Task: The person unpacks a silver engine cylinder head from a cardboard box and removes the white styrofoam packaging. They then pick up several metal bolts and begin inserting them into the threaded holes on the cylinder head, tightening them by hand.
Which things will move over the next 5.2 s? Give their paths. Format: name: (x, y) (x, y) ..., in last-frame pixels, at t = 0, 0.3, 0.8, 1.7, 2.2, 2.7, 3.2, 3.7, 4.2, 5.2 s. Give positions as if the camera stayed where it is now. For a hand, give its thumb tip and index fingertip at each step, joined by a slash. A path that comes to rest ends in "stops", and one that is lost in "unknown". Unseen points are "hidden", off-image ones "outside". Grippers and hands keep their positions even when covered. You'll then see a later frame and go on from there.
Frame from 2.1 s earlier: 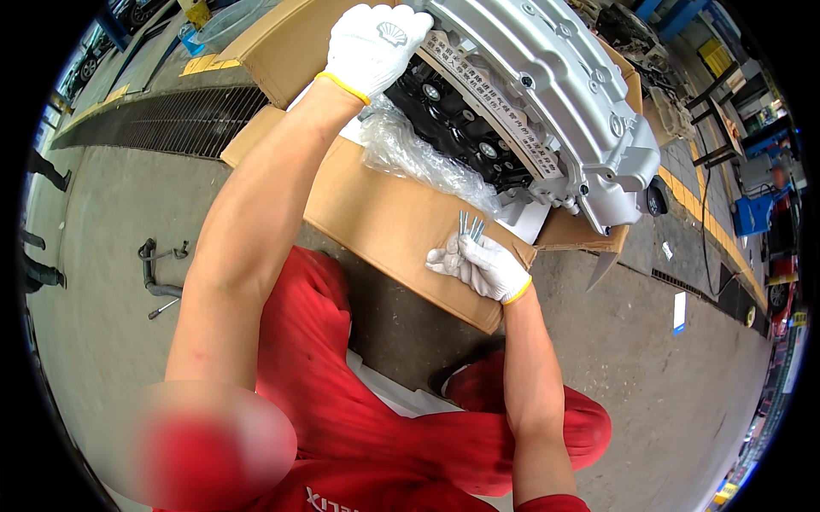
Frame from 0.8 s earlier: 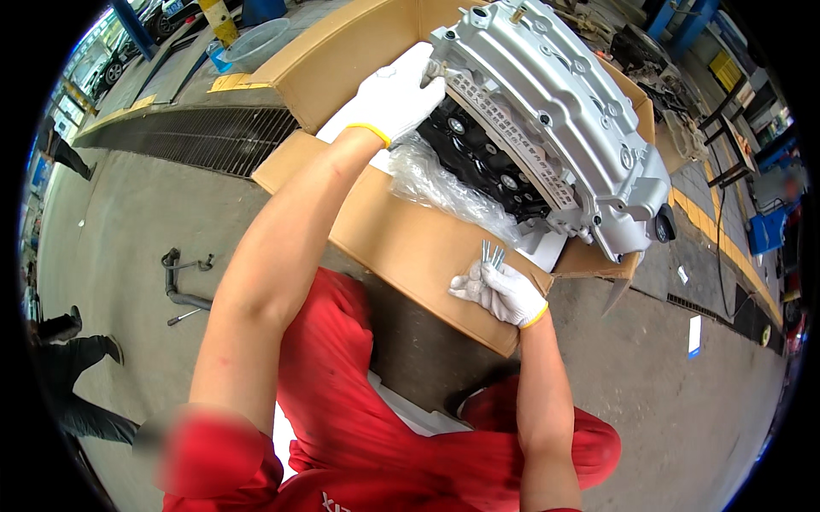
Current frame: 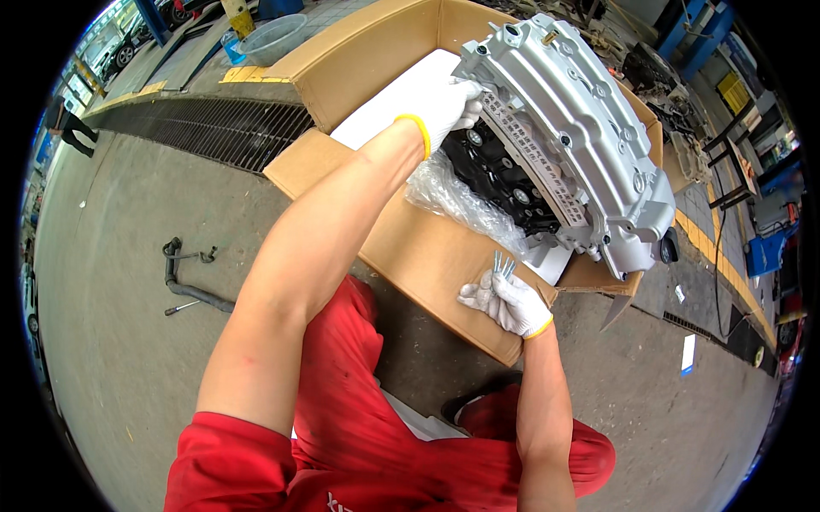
bunch of silver threaded studs: (504, 266) (502, 266) (503, 266) (492, 261) (492, 261) (492, 261) (491, 259) (495, 261) (509, 231) (468, 104)
white printed sealing tape strip: (533, 159) (533, 160) (535, 162) (531, 164) (529, 159) (524, 161) (519, 160) (529, 164) (533, 160) (518, 136)
left hand: (477, 86)/(477, 90) (474, 91)/(476, 90) (471, 95)/(474, 96) (482, 82)/(476, 85) (471, 94)/(468, 90) (464, 97)/(463, 88) (461, 99)/(458, 93) (463, 103)/(424, 73) (478, 129)/(478, 109) (439, 92)/(446, 88)
right hand: (501, 277)/(488, 285) (501, 276)/(487, 285) (500, 276)/(488, 284) (494, 273)/(481, 278) (489, 269)/(477, 275) (489, 269)/(478, 277) (487, 268)/(476, 274) (488, 270)/(477, 273) (498, 237)/(482, 245) (456, 102)/(447, 101)

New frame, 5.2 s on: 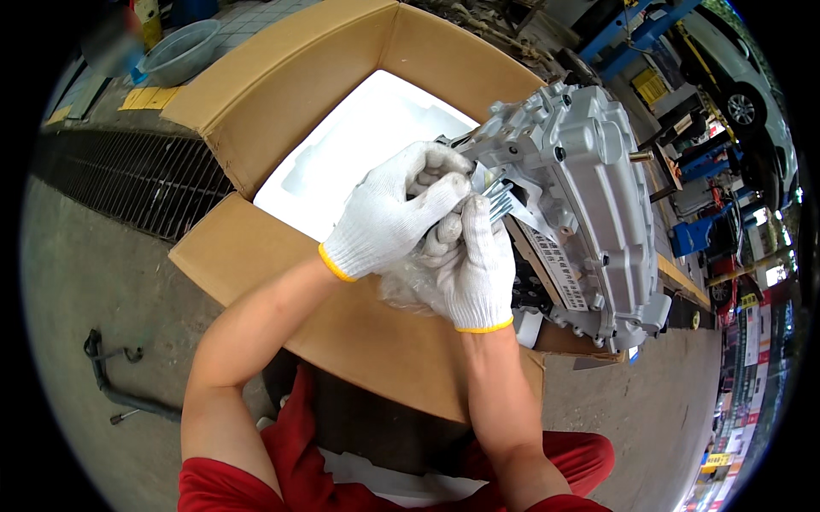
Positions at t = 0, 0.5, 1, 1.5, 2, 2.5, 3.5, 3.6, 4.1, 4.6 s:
bunch of silver threaded studs: (496, 202) (498, 202) (505, 204) (508, 214) (466, 249) (453, 249) stops
left hand: (457, 183)/(459, 170) (471, 216)/(453, 196) (475, 230)/(441, 217) (474, 202)/(455, 209) (472, 208)/(452, 213) (467, 210)/(454, 208) (479, 208)/(452, 215) (481, 206)/(453, 214) (471, 206)/(454, 206) (469, 208)/(455, 208)
right hand: (479, 197)/(464, 193) (488, 195)/(453, 189) (490, 196)/(473, 208) (495, 208)/(469, 212) (450, 244)/(427, 253) (438, 248)/(417, 259) stops

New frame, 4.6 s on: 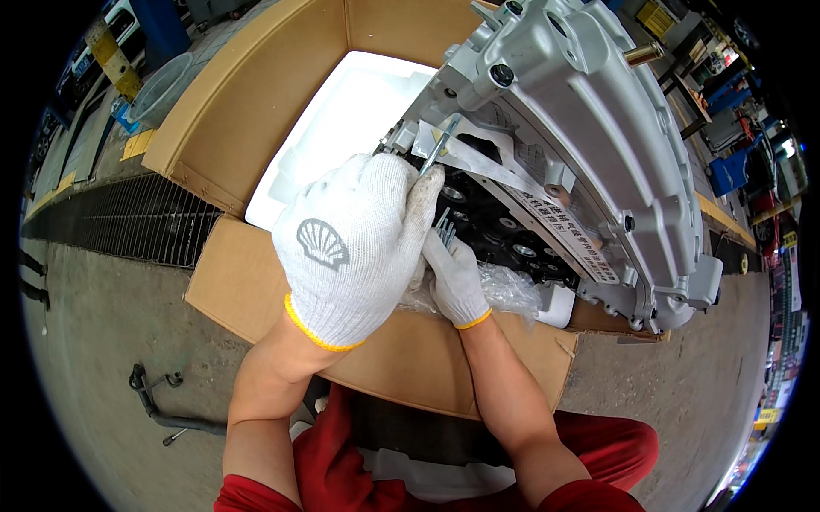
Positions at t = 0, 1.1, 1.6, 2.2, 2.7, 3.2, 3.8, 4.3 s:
left hand: (422, 183)/(400, 188) (418, 186)/(405, 193) (414, 186)/(402, 186) (421, 189)/(407, 182) (425, 183)/(402, 189) (428, 179)/(398, 197) (423, 163)/(435, 226) (432, 177)/(406, 206)

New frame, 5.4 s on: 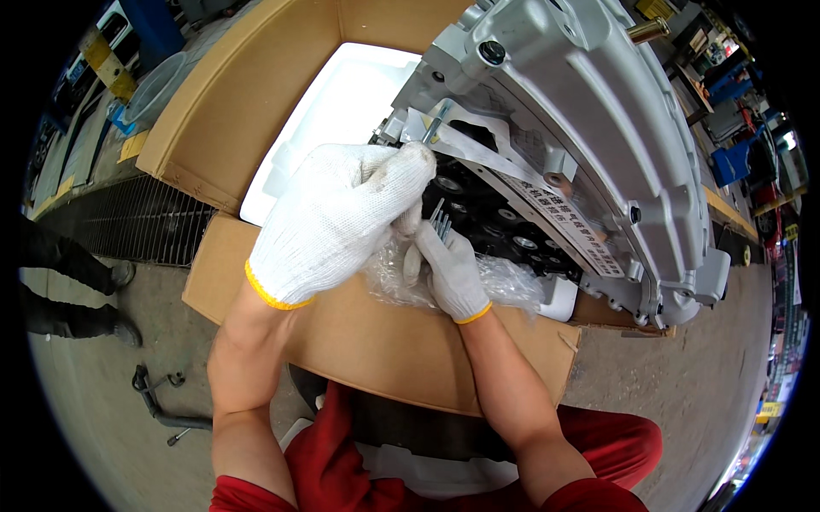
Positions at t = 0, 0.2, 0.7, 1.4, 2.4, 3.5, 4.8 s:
bunch of silver threaded studs: (439, 221) (440, 221) (440, 221) (443, 222) (485, 233) (508, 301) (507, 307)
silver threaded stud: (434, 124) (436, 124) (434, 122) (425, 141) stops
silver threaded stud: hidden hidden hidden hidden (460, 207) (449, 137) hidden
left hand: (433, 155)/(404, 221) (419, 149)/(413, 209) (406, 136)/(414, 192) (401, 161)/(422, 209) (443, 217)/(452, 189) (495, 147)/(477, 169) (503, 159)/(490, 157)
right hand: (419, 223)/(411, 249) (421, 222)/(413, 253) (420, 223)/(411, 250) (421, 221)/(413, 252) (461, 218)/(444, 212) (506, 320)/(496, 307) (501, 312)/(493, 301)

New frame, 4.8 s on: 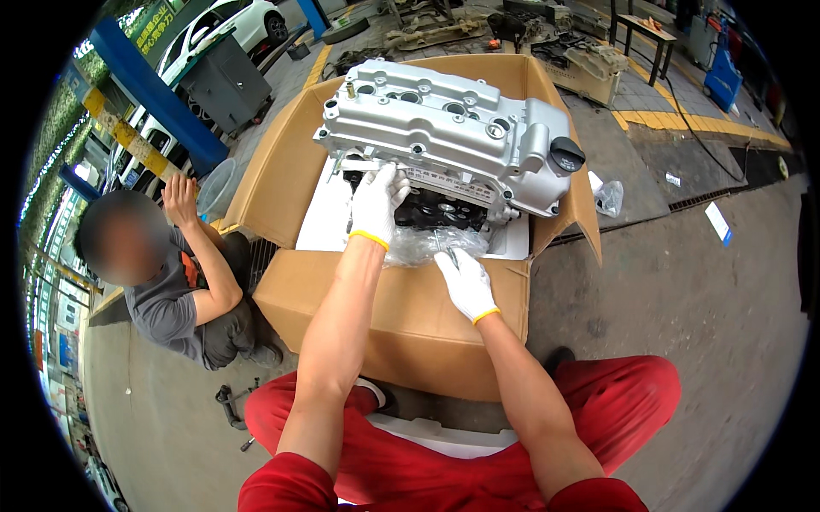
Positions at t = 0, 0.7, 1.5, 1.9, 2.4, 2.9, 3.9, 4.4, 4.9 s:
bunch of silver threaded studs: (452, 256) (455, 256) (398, 190) (393, 181) (394, 181) (389, 179) (383, 180) stops
silver threaded stud: hidden hidden (388, 173) (386, 169) (378, 169) (372, 167) (361, 178) stops
left hand: (389, 164)/(389, 166) (391, 171)/(392, 169) (372, 166)/(378, 165) (372, 169)/(377, 172) (364, 170)/(369, 181) (359, 185)/(356, 190) (359, 185)/(358, 203) (357, 186)/(355, 204) (347, 191)/(358, 203)
right hand: (440, 255)/(447, 257) (443, 255)/(449, 251) (382, 187)/(374, 200) (380, 175)/(369, 189) (381, 173)/(370, 185) (370, 174)/(365, 184) (373, 170)/(362, 188) (371, 173)/(361, 193) (368, 177)/(360, 196)

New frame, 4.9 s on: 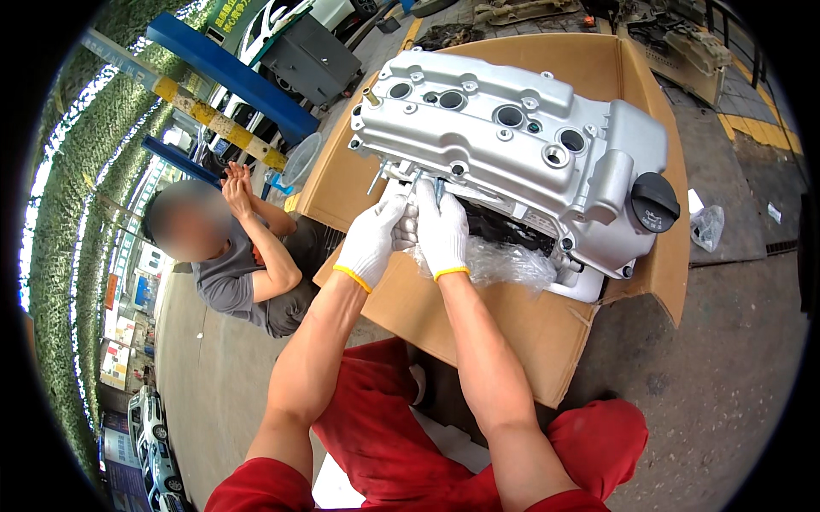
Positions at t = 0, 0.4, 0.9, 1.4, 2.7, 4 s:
bunch of silver threaded studs: (438, 191) (439, 192) (438, 194) (437, 197) (453, 214) (453, 281)
left hand: (398, 200)/(410, 212) (401, 199)/(411, 210) (395, 194)/(414, 204) (398, 193)/(408, 203) (400, 196)/(413, 216) (455, 257)/(462, 261)
right hand: (422, 184)/(415, 203) (423, 181)/(420, 201) (424, 180)/(412, 203) (422, 186)/(412, 204) (436, 208)/(431, 220) (432, 290)/(432, 301)

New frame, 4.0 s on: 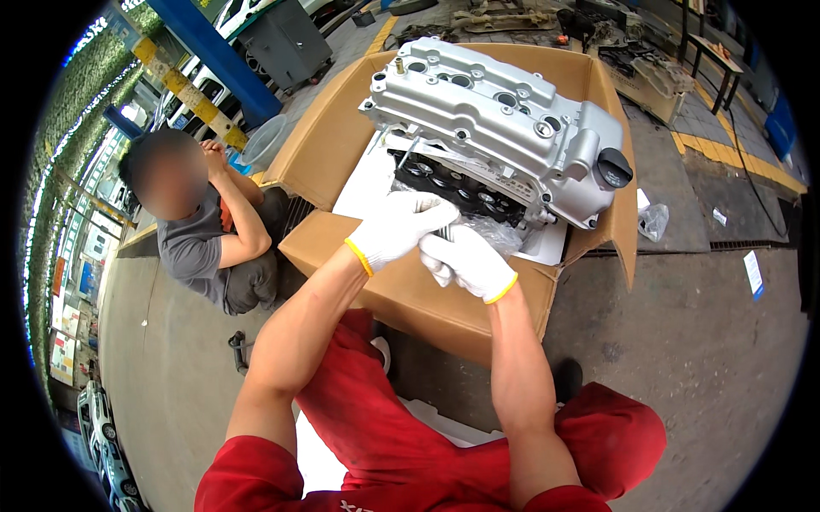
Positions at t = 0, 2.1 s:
bunch of silver threaded studs: (446, 233) (483, 218)
left hand: (449, 212)/(451, 218) (467, 183)/(474, 190)
right hand: (426, 240)/(425, 251) (462, 215)/(461, 224)

